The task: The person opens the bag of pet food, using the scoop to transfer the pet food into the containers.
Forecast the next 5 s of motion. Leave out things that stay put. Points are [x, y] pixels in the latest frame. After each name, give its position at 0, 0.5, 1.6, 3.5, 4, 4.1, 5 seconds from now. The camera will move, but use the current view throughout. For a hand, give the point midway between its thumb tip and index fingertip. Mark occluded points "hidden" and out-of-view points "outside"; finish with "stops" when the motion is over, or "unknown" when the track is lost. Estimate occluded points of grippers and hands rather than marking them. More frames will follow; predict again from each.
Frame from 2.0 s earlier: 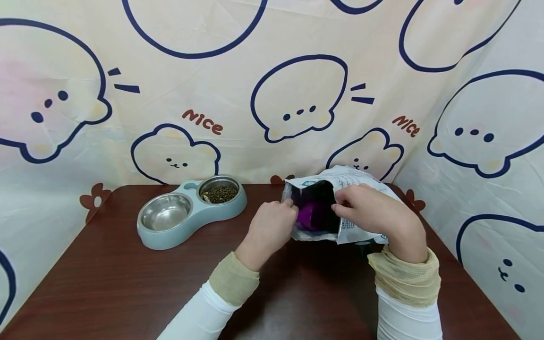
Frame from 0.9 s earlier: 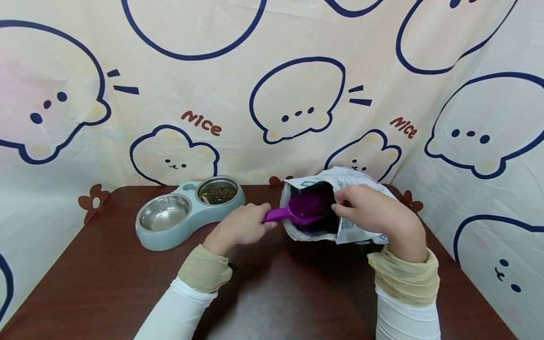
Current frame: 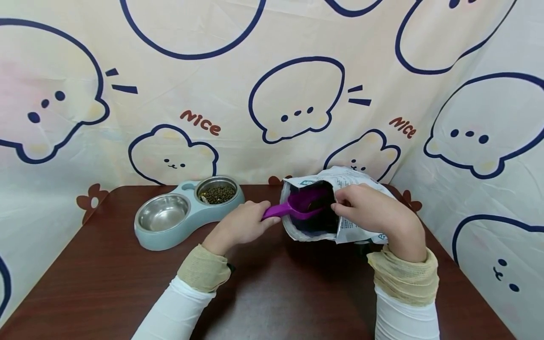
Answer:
purple plastic scoop: [295, 206] [293, 205] [237, 198] hidden [145, 204] [141, 201] [137, 199]
left hand: [269, 221] [257, 220] [197, 217] unknown

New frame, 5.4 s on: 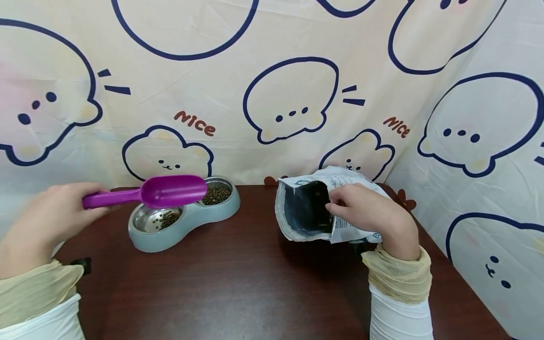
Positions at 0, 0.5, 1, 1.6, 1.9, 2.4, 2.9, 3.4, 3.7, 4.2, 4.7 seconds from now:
purple plastic scoop: [156, 193] [202, 182] [252, 206] [289, 215] [293, 217] [295, 216] [299, 217] [301, 220] [300, 220] [295, 209] [290, 208]
left hand: [105, 206] [162, 204] [211, 221] [252, 221] [259, 222] [265, 213] [277, 219] [281, 227] [280, 229] [267, 221] [260, 223]

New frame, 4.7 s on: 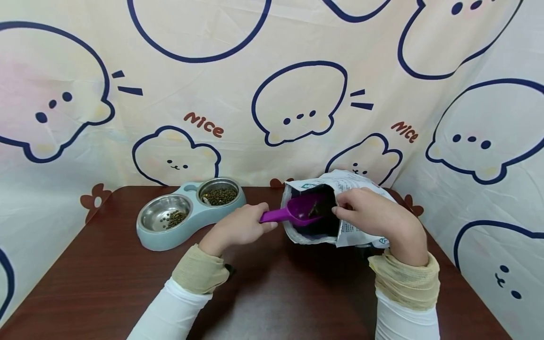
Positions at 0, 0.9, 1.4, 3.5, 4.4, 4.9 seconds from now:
purple plastic scoop: [297, 211] [290, 215] [280, 215] hidden [141, 210] [136, 206]
left hand: [266, 224] [252, 227] [235, 230] unknown

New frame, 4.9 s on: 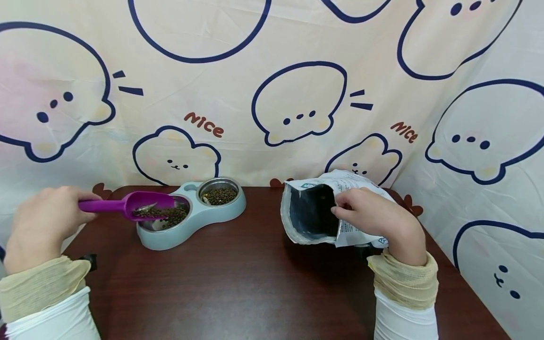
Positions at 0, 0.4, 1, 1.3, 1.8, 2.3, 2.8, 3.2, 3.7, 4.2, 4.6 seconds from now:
purple plastic scoop: [136, 206] [128, 206] [134, 200] [142, 200] [167, 184] [210, 190] [258, 209] [285, 210] [299, 216] [302, 218] [305, 218]
left hand: [87, 213] [76, 210] [83, 200] [89, 203] [121, 204] [167, 211] [208, 221] [241, 216] [270, 218] [275, 218] [280, 216]

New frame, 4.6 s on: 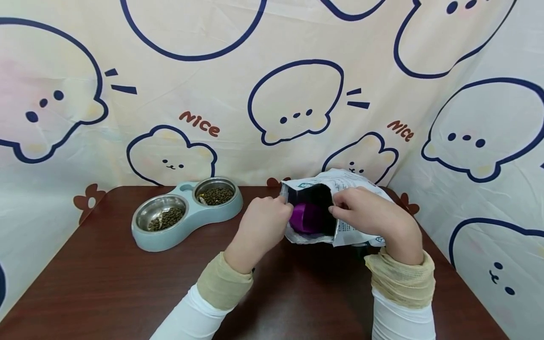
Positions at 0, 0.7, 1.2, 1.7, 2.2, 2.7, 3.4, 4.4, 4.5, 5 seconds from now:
left hand: [277, 216] [283, 217] [288, 220] [287, 222] [290, 222] [293, 224] [290, 220] [264, 226] stops

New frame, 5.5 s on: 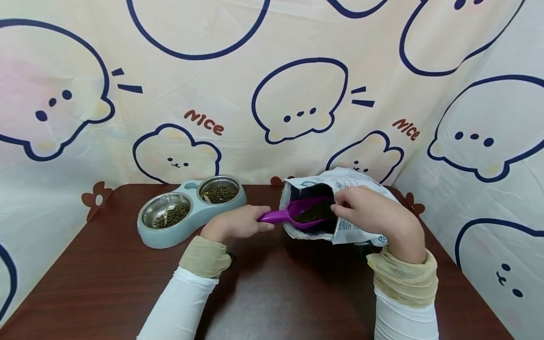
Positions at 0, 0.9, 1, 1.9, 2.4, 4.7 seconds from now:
purple plastic scoop: [297, 213] [290, 210] [290, 210] [262, 208] [210, 199] hidden
left hand: [267, 226] [256, 224] [255, 224] [226, 224] [175, 218] unknown

